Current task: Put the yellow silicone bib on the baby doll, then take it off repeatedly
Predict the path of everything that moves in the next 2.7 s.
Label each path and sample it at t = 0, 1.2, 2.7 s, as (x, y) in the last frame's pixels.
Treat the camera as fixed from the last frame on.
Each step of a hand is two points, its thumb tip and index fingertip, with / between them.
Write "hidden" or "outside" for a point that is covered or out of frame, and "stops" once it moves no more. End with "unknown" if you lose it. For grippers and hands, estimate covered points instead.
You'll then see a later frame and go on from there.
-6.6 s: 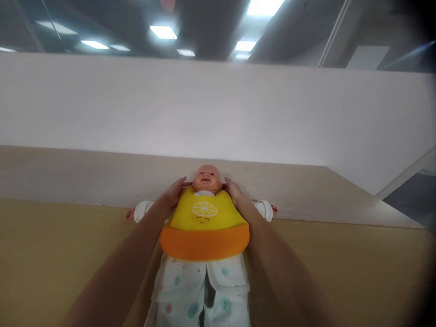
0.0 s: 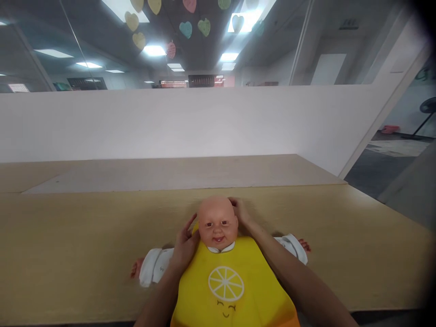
baby doll in white pajamas: (223, 282) (224, 277) (223, 271)
left hand: (204, 228)/(196, 215) (204, 228)/(203, 218) (188, 223)/(182, 207)
right hand: (225, 203)/(222, 205) (233, 209)/(233, 207) (242, 186)/(242, 187)

